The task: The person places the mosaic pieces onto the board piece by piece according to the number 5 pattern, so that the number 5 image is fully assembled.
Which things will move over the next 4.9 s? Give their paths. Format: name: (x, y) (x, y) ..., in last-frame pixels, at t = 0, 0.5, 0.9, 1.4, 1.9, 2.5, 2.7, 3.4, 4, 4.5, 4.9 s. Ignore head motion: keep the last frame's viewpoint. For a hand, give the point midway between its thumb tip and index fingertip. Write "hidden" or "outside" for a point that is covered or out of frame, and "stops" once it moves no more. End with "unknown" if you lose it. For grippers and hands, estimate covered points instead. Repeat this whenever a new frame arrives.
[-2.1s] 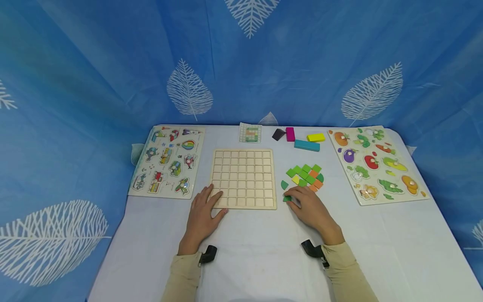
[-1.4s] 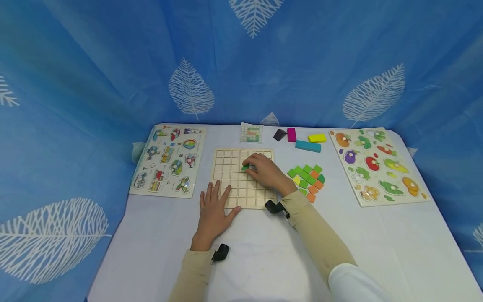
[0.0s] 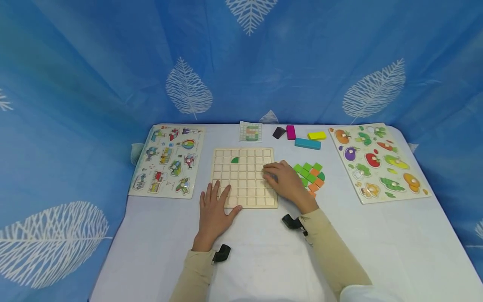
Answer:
orange square tile: (311, 196) (311, 196) (305, 192) (241, 172) (234, 168) stops
orange square tile: (313, 188) (313, 188) (313, 188) (313, 188) (313, 188) (313, 188) (314, 189) (316, 193) (238, 177) (234, 175) (234, 175)
right hand: (265, 174) (315, 199) (307, 195) (243, 173) (234, 169) (261, 175) (295, 184) (315, 194) (239, 178) (234, 179) (261, 179)

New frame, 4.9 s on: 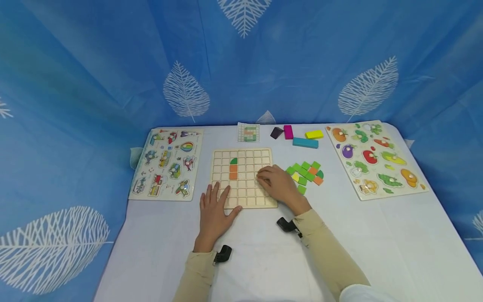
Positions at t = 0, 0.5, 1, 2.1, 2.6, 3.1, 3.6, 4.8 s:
orange square tile: (318, 180) (318, 180) (316, 179) (241, 175) stops
orange square tile: (312, 171) (312, 171) (312, 171) (312, 171) (313, 176) (313, 181) (315, 182) (249, 175)
right hand: (259, 179) (323, 185) (320, 180) (244, 178) (304, 176) (317, 185) (319, 187) (251, 178)

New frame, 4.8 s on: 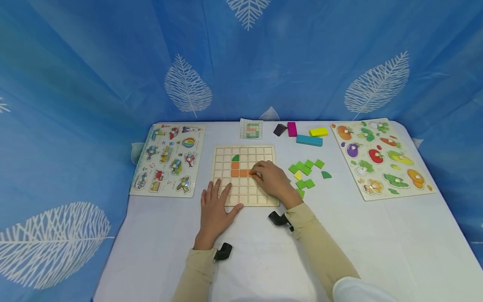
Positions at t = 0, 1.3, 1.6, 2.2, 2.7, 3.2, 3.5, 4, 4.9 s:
light green square tile: (301, 193) (301, 194) (297, 189) (256, 163) (244, 158) stops
right hand: (253, 176) (302, 197) (299, 192) (258, 165) (244, 159) (244, 160) (250, 160) (305, 178) (316, 185)

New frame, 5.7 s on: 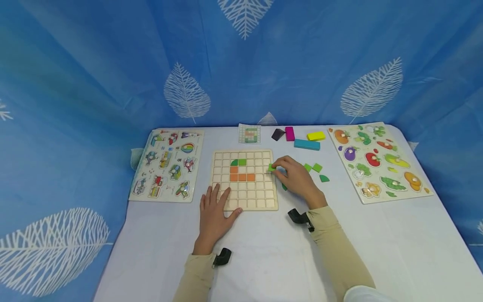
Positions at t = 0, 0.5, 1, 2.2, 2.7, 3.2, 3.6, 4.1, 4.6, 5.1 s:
light green square tile: (272, 168) (251, 162) stops
light green square tile: (317, 168) (317, 168) (317, 168) (317, 167) (316, 166) (273, 163) (259, 162) stops
right hand: (274, 170) (252, 163) (251, 164) (322, 168) (320, 166) (276, 164) (261, 163) (260, 163) (291, 165) (298, 181)

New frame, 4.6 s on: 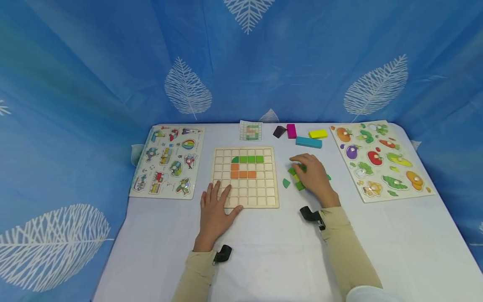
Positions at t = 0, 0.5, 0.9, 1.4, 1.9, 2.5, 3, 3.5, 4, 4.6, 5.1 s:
yellow mosaic tile: hidden (297, 177) (298, 178) (297, 179) (272, 177) (261, 176) stops
light green square tile: (300, 185) (300, 185) (300, 185) (300, 185) (300, 185) (300, 185) (300, 185) (300, 185) (303, 187) (279, 187) (260, 183)
right hand: (292, 163) (300, 179) (300, 177) (297, 177) (273, 177) (259, 176) (263, 182) (309, 190) (308, 189) (283, 190) (262, 187)

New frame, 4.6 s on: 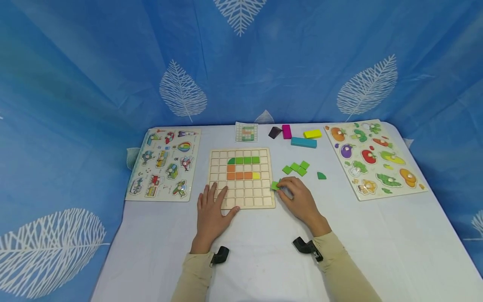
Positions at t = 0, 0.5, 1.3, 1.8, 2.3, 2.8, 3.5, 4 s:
light green square tile: (275, 186) (256, 183) stops
light green square tile: (301, 171) (301, 171) (301, 171) (301, 171) (301, 174) (300, 179) (268, 188) (257, 192)
right hand: (279, 190) (258, 187) (258, 186) (259, 187) (297, 177) (303, 182) (271, 192) (258, 196)

